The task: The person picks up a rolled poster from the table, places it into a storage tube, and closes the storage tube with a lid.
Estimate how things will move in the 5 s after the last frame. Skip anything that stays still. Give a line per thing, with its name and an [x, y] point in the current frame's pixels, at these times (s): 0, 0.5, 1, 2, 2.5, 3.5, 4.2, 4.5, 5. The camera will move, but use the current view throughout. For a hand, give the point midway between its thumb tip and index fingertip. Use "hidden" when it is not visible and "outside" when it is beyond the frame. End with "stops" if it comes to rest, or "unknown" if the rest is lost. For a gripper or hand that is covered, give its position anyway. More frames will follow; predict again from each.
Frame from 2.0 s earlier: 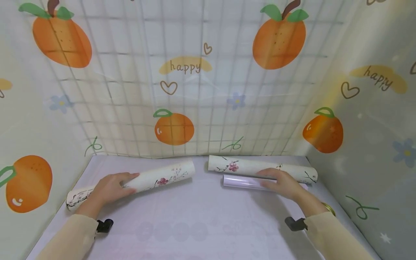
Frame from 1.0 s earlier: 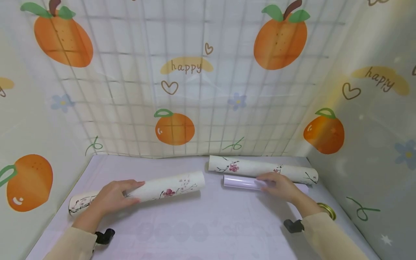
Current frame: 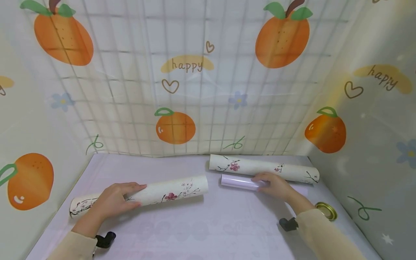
white floral storage tube: [140, 195] [140, 196] [142, 197] [145, 198] [147, 198] [152, 198] stops
rolled lilac poster: [264, 186] [264, 186] [266, 186] [259, 191] [253, 192] [239, 190] [235, 190] [236, 189] [238, 188]
left hand: [160, 193] [160, 193] [161, 195] [164, 195] [165, 196] [169, 196] stops
right hand: [266, 182] [264, 183] [266, 183] [261, 188] [257, 190] [245, 189] [244, 188] [253, 185] [266, 185]

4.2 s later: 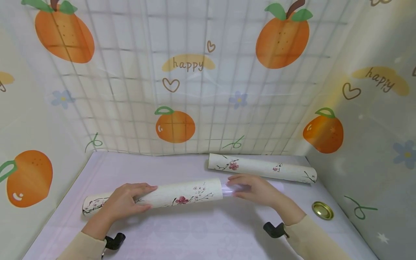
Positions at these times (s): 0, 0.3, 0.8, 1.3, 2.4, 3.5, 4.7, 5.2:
right hand: [243, 187] [252, 183] [265, 184] [263, 185] [252, 185] [269, 179] [265, 181] [256, 183]

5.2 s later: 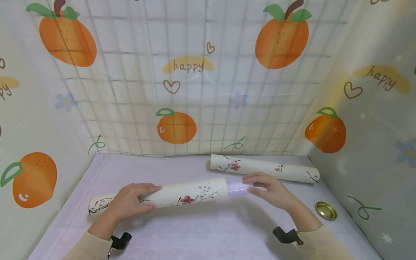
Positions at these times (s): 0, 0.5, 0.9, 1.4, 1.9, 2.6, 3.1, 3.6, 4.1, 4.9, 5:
right hand: [257, 183] [252, 186] [248, 186] [250, 184] [251, 184] [245, 188] [242, 190] [246, 188] [257, 187] [288, 190] [291, 191]

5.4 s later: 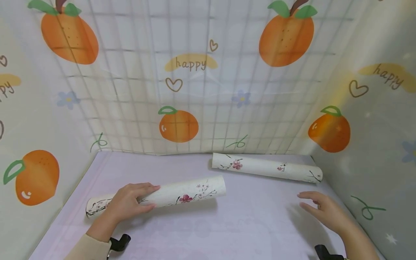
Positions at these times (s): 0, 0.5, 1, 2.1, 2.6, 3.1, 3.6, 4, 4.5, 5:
round gold metal lid: [329, 210] [329, 210] [329, 210] [327, 208] [326, 207] [326, 207] [326, 204] [322, 199] [313, 189] [298, 181]
right hand: [307, 198] [319, 197] [325, 196] [327, 200] [327, 200] [328, 201] [327, 196] [324, 192] [316, 184] [303, 178]

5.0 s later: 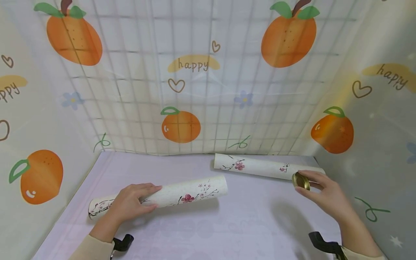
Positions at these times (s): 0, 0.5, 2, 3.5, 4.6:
white floral storage tube: [159, 196] [160, 196] [162, 196] [165, 196] [168, 193]
round gold metal lid: [301, 181] [281, 177] [239, 179] [234, 183] [235, 179]
right hand: [306, 178] [287, 175] [250, 177] [244, 179] [245, 176]

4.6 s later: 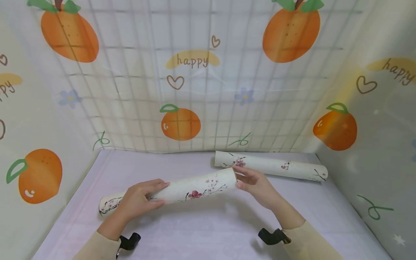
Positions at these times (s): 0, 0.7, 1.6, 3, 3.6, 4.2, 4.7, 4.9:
white floral storage tube: [168, 192] [169, 193] [172, 191] [172, 192] [172, 194] [167, 194] [156, 192] [152, 189]
round gold metal lid: [235, 178] [237, 180] [242, 177] [243, 179] [241, 181] [236, 178] [223, 173] [218, 170]
left hand: [182, 191] [184, 193] [187, 190] [188, 192] [189, 193] [184, 192] [177, 187] [174, 185]
right hand: [246, 174] [248, 176] [252, 173] [252, 174] [252, 176] [254, 176] [267, 174] [272, 175]

